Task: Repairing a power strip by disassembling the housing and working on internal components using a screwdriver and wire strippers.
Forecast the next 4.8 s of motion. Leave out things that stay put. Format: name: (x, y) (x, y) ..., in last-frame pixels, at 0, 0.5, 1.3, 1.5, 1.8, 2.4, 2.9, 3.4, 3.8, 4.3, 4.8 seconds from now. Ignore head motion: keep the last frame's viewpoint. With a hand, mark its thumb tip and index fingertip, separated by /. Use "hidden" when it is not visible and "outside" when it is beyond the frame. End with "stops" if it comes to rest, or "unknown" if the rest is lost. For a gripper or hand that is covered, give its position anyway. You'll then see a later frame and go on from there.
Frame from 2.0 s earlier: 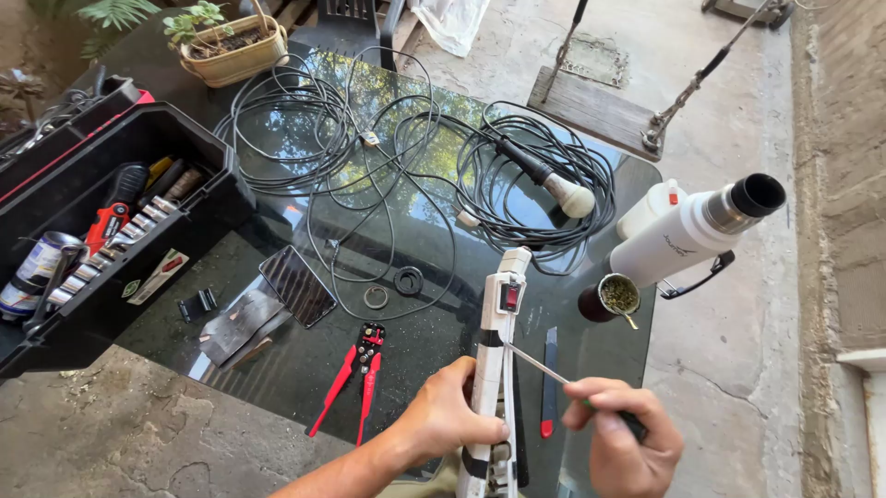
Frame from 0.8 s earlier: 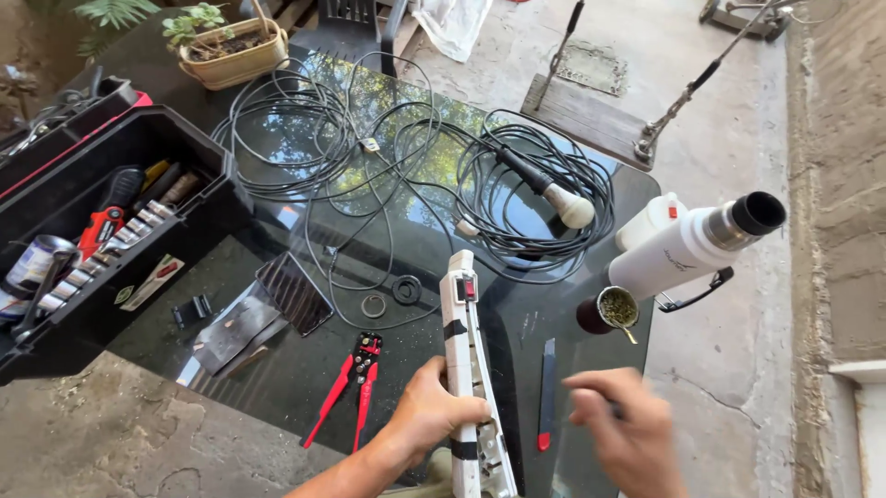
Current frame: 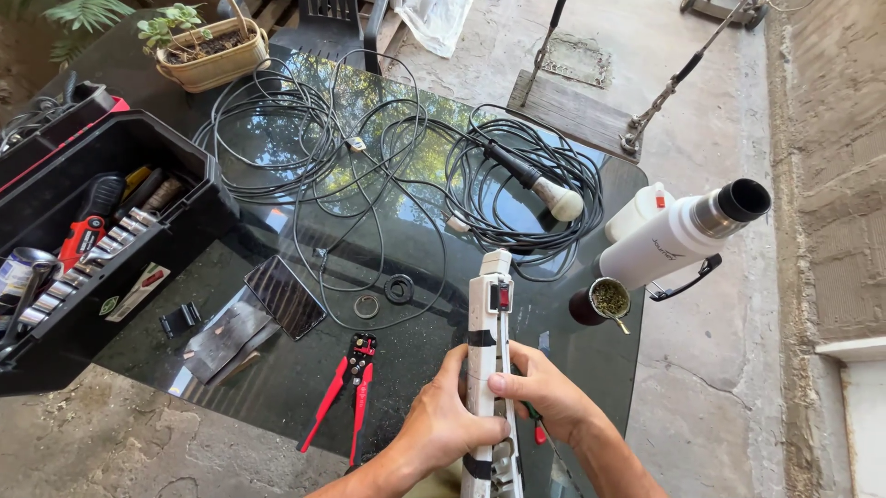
power strip base with switch and contacts: (504, 380) (506, 374) (505, 373) (505, 372) (503, 371) (508, 372) (503, 375) (498, 377) (501, 377) (493, 371) (469, 342)
white power strip cover: (480, 380) (482, 374) (482, 374) (483, 372) (480, 371) (483, 372) (481, 375) (475, 377) (479, 377) (470, 371) (447, 340)
left hand: (500, 423)/(483, 353) (500, 429)/(486, 347) (502, 427)/(493, 365) (505, 428)/(494, 370) (501, 429)/(490, 378) (514, 421)/(500, 375) (509, 421)/(503, 382) (483, 370)/(480, 342) (498, 379)/(486, 355) (489, 374)/(482, 350) (463, 347)/(462, 326)
right hand: (489, 380)/(481, 372) (488, 380)/(479, 364) (490, 404)/(474, 368) (491, 403)/(476, 364) (490, 407)/(469, 363) (495, 400)/(476, 365) (492, 400)/(471, 364) (483, 398)/(457, 352) (489, 406)/(469, 375) (477, 402)/(470, 379) (445, 368)/(436, 336)

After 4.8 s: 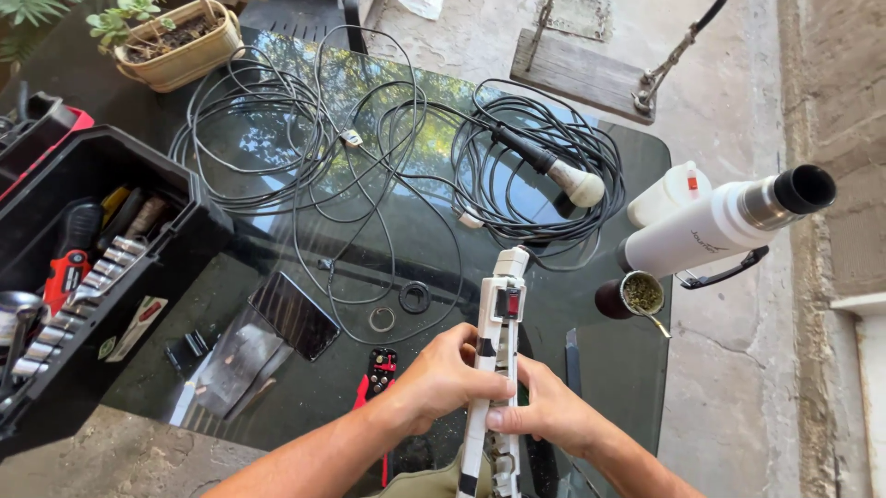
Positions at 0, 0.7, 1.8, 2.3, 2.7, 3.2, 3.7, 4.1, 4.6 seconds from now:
power strip base with switch and contacts: (508, 376) (475, 390) (498, 369) (531, 368) (552, 375) (544, 364) (526, 367) stops
white power strip cover: (483, 376) (440, 390) (475, 368) (506, 368) (525, 375) (515, 365) (505, 368) stops
left hand: (505, 389)/(498, 357) (444, 380)/(463, 363) (497, 450)/(469, 347) (526, 432)/(492, 356) (531, 435)/(515, 362) (540, 462)/(506, 354) (538, 376)/(513, 345) (540, 398)/(520, 354) (537, 409)/(517, 368)
right hand: (487, 414)/(467, 365) (469, 407)/(456, 390) (484, 409)/(477, 398) (509, 424)/(497, 402) (526, 449)/(498, 444) (532, 431)/(512, 409) (519, 424)/(505, 404) (527, 427)/(501, 392) (527, 432)/(508, 405)

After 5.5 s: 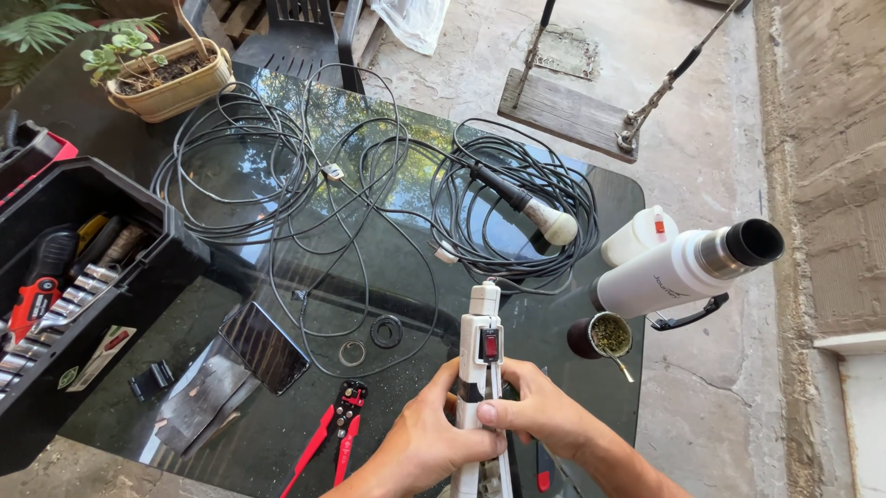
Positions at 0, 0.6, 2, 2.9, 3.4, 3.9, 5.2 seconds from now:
power strip base with switch and contacts: (494, 394) (497, 396) (501, 396) (541, 407) (531, 417) (490, 419) (490, 454)
white power strip cover: (469, 394) (472, 396) (471, 397) (439, 409) (387, 415) (407, 419) (407, 413)
left hand: (492, 440)/(494, 372) (499, 448)/(491, 381) (497, 441)/(491, 382) (466, 431)/(478, 370) (398, 380)/(406, 375) (418, 395)/(414, 379) (414, 455)/(429, 432)
right hand: (479, 410)/(468, 393) (478, 420)/(464, 402) (484, 426)/(468, 409) (540, 430)/(518, 421) (538, 352)/(485, 375) (492, 366)/(473, 368) (533, 421)/(534, 399)

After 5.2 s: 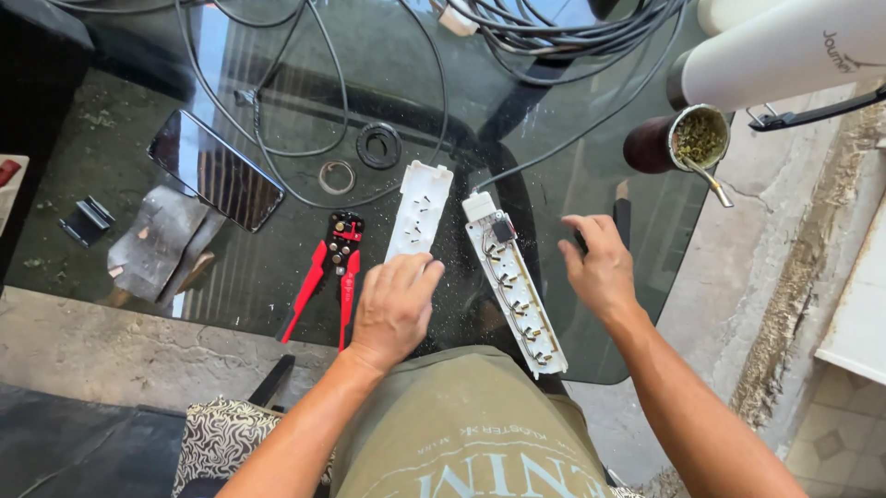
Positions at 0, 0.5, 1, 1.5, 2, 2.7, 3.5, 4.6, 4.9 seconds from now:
left hand: (425, 289)/(440, 265) (479, 308)/(499, 281) (472, 320)/(493, 284) (486, 308)/(492, 281) (488, 307)/(490, 278) (488, 317)/(492, 285) (484, 306)/(487, 276) (480, 313)/(490, 281) (478, 317)/(490, 283)
right hand: (562, 245)/(567, 221) (527, 333)/(533, 301) (526, 334)/(531, 304) (526, 333)/(529, 299) (503, 252)/(492, 220) (510, 232)/(517, 216) (505, 233)/(515, 229) (496, 238)/(509, 224) (506, 250)/(519, 233)

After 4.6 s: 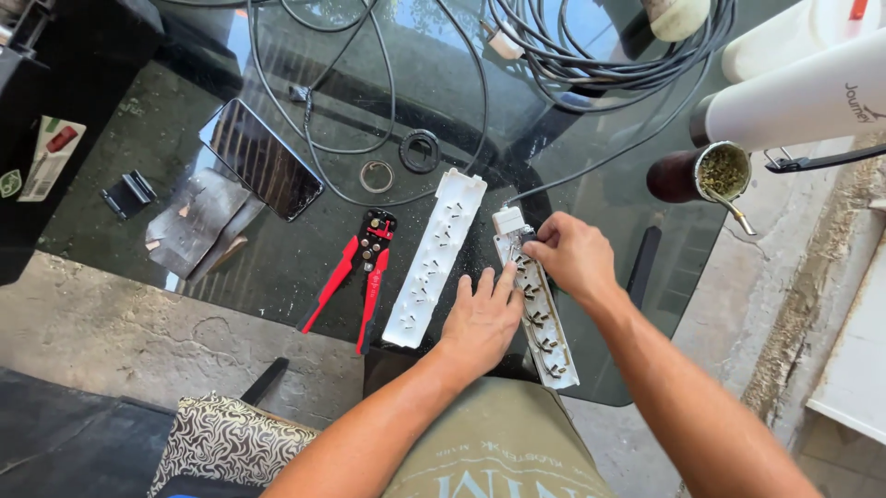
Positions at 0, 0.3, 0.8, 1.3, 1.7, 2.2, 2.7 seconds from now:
power strip base with switch and contacts: (534, 299) (534, 300) (535, 298) (535, 299) (538, 306) (558, 300) (565, 311)
left hand: (504, 322)/(516, 292) (503, 325)/(517, 294) (488, 324)/(518, 295) (489, 329)/(519, 295) (494, 328)/(520, 291) (535, 305)/(517, 243) (562, 301)/(526, 230)
right hand: (526, 250)/(539, 239) (534, 264)/(547, 248) (554, 343)/(564, 339) (549, 345)/(565, 333) (506, 268)/(540, 227) (582, 239)/(559, 198) (603, 241)/(558, 207)

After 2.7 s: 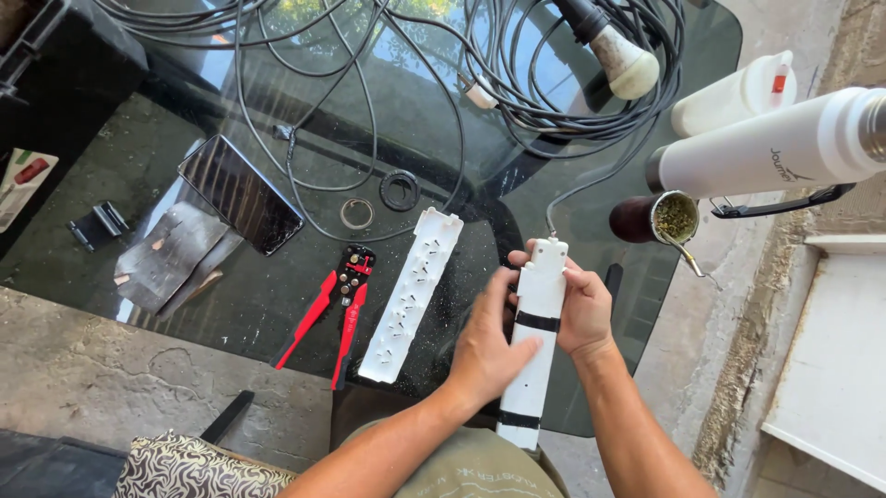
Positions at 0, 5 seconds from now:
left hand: (531, 334)/(497, 265) outside
right hand: (568, 276)/(527, 243) outside

